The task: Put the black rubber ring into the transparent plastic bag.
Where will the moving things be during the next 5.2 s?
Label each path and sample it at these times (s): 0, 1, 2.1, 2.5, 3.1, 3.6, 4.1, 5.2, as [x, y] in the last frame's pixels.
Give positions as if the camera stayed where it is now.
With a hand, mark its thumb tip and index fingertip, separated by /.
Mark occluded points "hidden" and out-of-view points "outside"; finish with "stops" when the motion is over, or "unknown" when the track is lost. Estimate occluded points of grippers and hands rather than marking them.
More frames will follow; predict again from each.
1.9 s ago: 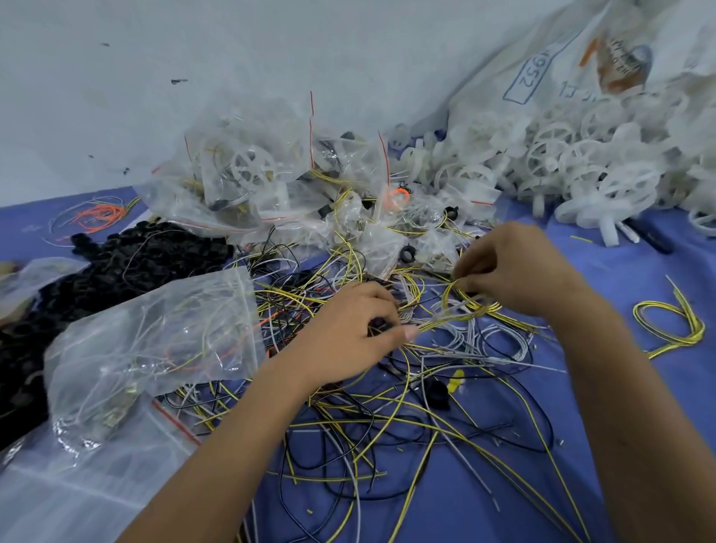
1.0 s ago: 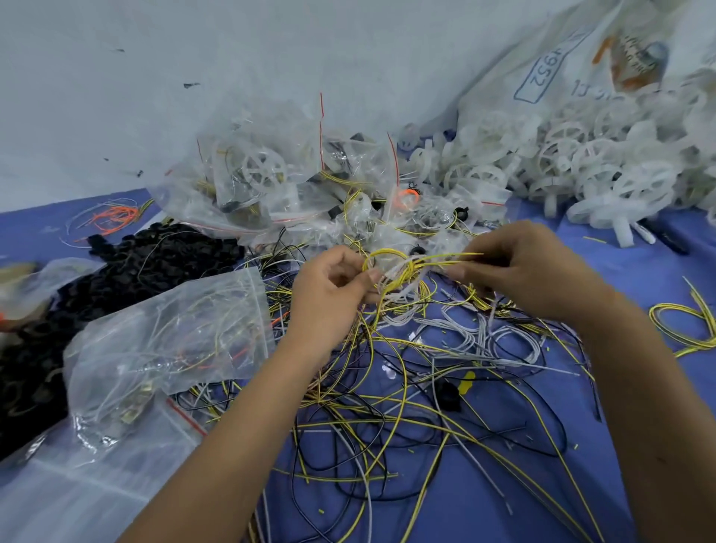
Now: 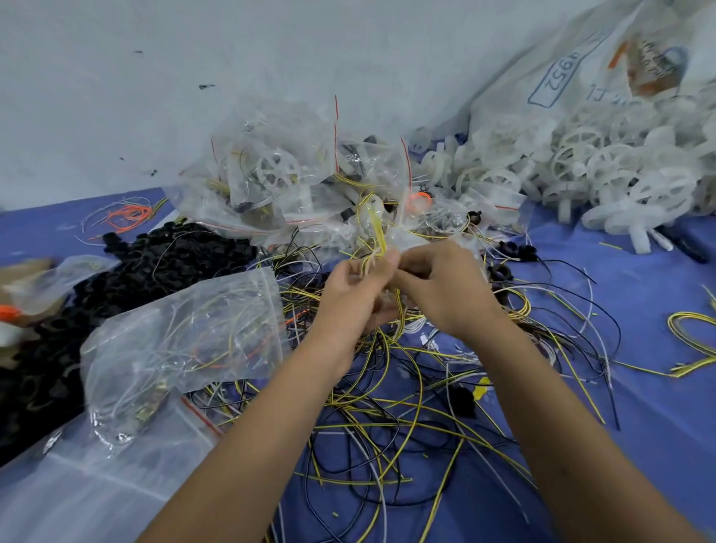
transparent plastic zip bag: [182, 347] [182, 347] [207, 341] [201, 326] [222, 336] [258, 352] [309, 327] [284, 336]
coiled yellow cable: [373, 241] [477, 211] [375, 179] [321, 229] [258, 302] [248, 373] hidden [270, 345]
left hand: [395, 254]/[386, 273] [374, 293]/[367, 305] [253, 291]/[250, 299] [215, 262]/[206, 268] [249, 264]/[243, 262] [314, 264]/[307, 264] [360, 244]/[355, 247] [485, 294]/[489, 297]
right hand: [388, 270]/[401, 291] [491, 211]/[473, 217] [387, 191]/[372, 196] [335, 238]/[325, 248] [252, 303]/[253, 306] [280, 354]/[279, 350] [343, 319]/[350, 315] [495, 275]/[490, 280]

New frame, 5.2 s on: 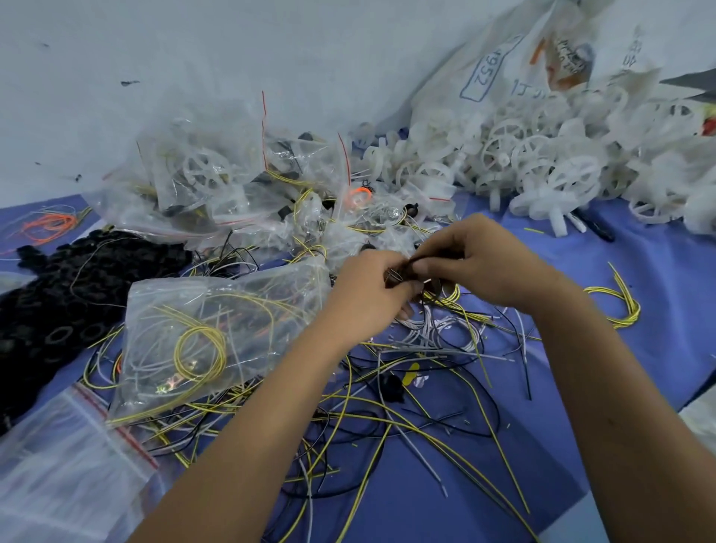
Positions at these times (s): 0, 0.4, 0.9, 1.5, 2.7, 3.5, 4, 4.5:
transparent plastic zip bag: [218, 336] [218, 336] [218, 336] [218, 336] [231, 332] [203, 343] [248, 326] [250, 336]
coiled black cable: [401, 274] [352, 232] [305, 250] [316, 250] [293, 285] hidden hidden [204, 362]
left hand: [411, 285]/[413, 287] [345, 228]/[351, 231] [298, 249]/[300, 251] [309, 244]/[312, 250] [268, 253]/[264, 258] [292, 243]/[289, 249] [223, 221]/[241, 256] [269, 261]/[269, 297]
right hand: [417, 266]/[413, 271] [364, 236]/[352, 232] [393, 219]/[384, 244] [334, 257]/[325, 255] [310, 284]/[317, 305] unknown

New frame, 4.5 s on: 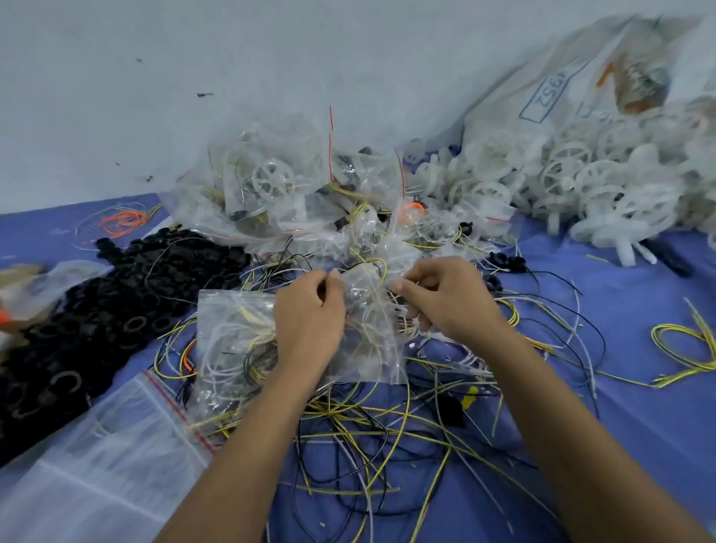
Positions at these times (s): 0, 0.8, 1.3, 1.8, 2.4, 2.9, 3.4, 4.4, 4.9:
transparent plastic zip bag: [302, 341] [272, 348] [272, 348] [272, 348] [299, 344] [290, 337] [272, 347] [264, 342] [274, 359]
white plastic wheel: hidden hidden [572, 210] [545, 225] [399, 249] [330, 302] [331, 352] [261, 338] [271, 340]
left hand: [332, 271]/[330, 306] [570, 246]/[557, 249] [528, 255]/[521, 263] [520, 262]/[513, 272] [341, 291]/[344, 283] [306, 275]/[303, 268] [360, 278]/[362, 270] [349, 244]/[344, 242] [349, 276]/[345, 275]
right hand: [394, 282]/[406, 298] [572, 250]/[580, 225] [572, 246]/[570, 235] [521, 272]/[538, 249] [422, 213]/[394, 238] [337, 289]/[328, 288] [333, 332]/[333, 329] [321, 326]/[310, 352] [357, 327]/[358, 344]

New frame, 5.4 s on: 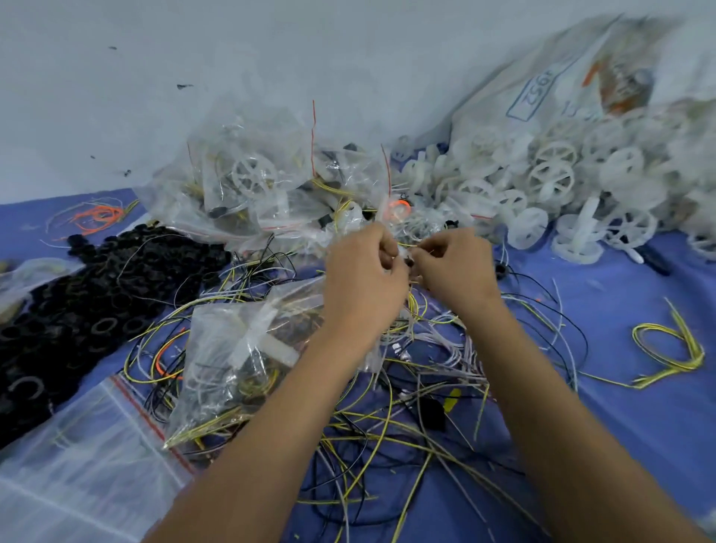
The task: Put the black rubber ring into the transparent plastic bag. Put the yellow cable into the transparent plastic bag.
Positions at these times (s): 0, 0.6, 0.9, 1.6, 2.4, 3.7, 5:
transparent plastic zip bag: [257, 353] [257, 353] [257, 353] [285, 350] [269, 347] [276, 347] [347, 401]
white plastic wheel: [262, 338] [262, 338] [262, 338] [262, 342] [244, 339] [255, 337] [315, 379]
white plastic wheel: [527, 227] [534, 222] [517, 235] [337, 285] [243, 358] [223, 375] [334, 432]
left hand: [396, 258]/[395, 257] [490, 266]/[494, 263] [398, 272]/[403, 250] [291, 281]/[289, 274] [373, 269]/[380, 259] [298, 291]/[307, 293] [271, 301]/[275, 292]
right hand: [418, 252]/[413, 259] [494, 245]/[506, 234] [528, 234]/[539, 220] [361, 271]/[356, 264] [339, 312]/[339, 292] [322, 288]/[304, 287] [336, 269]/[327, 301]

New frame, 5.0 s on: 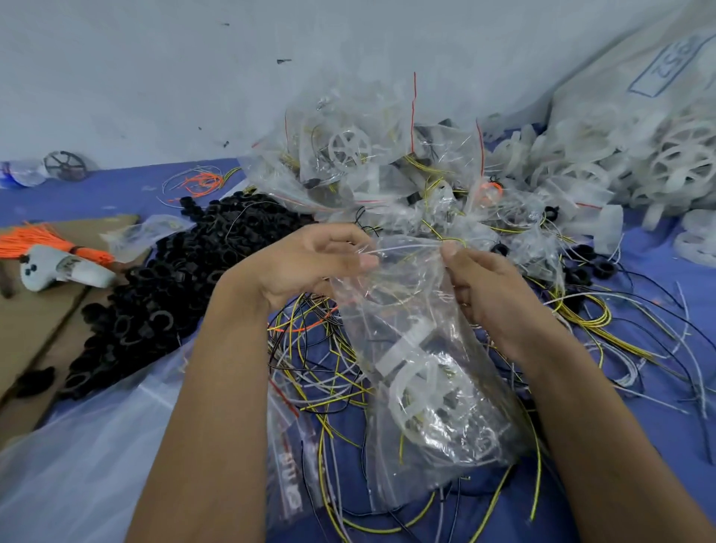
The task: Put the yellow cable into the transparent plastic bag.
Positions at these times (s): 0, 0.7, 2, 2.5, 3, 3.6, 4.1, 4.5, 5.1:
transparent plastic zip bag: [431, 375] [436, 381] [440, 355] [436, 340] [425, 325] [428, 341] [427, 342] [425, 351] [423, 387]
white plastic wheel: [408, 347] [408, 347] [418, 341] [423, 322] [417, 303] [417, 310] [417, 309] [400, 328] [401, 367]
white plastic wheel: [432, 399] [431, 395] [430, 385] [431, 366] [413, 342] [415, 343] [416, 344] [415, 361] [432, 410]
left hand: [377, 266]/[376, 259] [437, 241]/[405, 263] [416, 238]/[400, 256] [411, 268]/[394, 246] [388, 260]/[377, 243] [432, 240]/[432, 245] [440, 243]/[433, 247] [414, 234]/[408, 233] [429, 271]/[418, 253]
right hand: [440, 242]/[426, 273] [424, 272]/[418, 273] [469, 232]/[465, 240] [496, 230]/[487, 240] [488, 228]/[481, 242] [453, 237]/[449, 243] [453, 238]/[449, 240] [410, 293]/[405, 281] [439, 251]/[433, 262]

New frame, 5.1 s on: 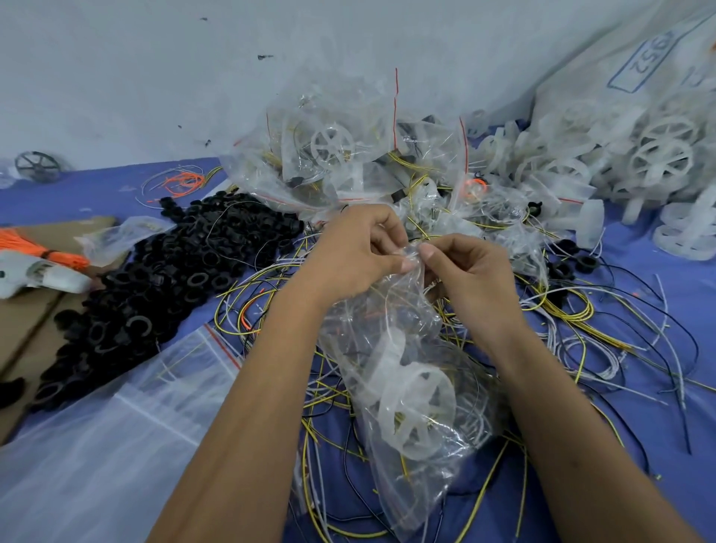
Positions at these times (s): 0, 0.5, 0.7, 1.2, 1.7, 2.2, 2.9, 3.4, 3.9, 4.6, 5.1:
transparent plastic zip bag: [408, 386] [409, 384] [409, 384] [408, 389] [409, 380] [416, 375] [419, 376] [422, 361] [424, 359] stops
white plastic wheel: [386, 367] [386, 367] [386, 367] [385, 366] [387, 363] [391, 353] [393, 351] [396, 342] [399, 337] stops
white plastic wheel: [417, 410] [417, 411] [417, 412] [417, 412] [415, 407] [414, 396] [415, 396] [413, 387] [413, 382] stops
left hand: [413, 270]/[401, 251] [407, 267]/[399, 245] [400, 265]/[395, 247] [411, 265]/[404, 251] [404, 266]/[397, 249] [410, 259]/[405, 249] [403, 257]/[399, 263] [398, 247]/[393, 252] [405, 249]/[400, 254] [384, 251]/[380, 255] [362, 247]/[356, 254]
right hand: [423, 249]/[416, 260] [423, 244]/[423, 262] [420, 246]/[417, 263] [415, 251]/[412, 263] [430, 244]/[429, 259] [425, 245]/[419, 249] [415, 258]/[414, 259] [424, 246]/[426, 248] stops

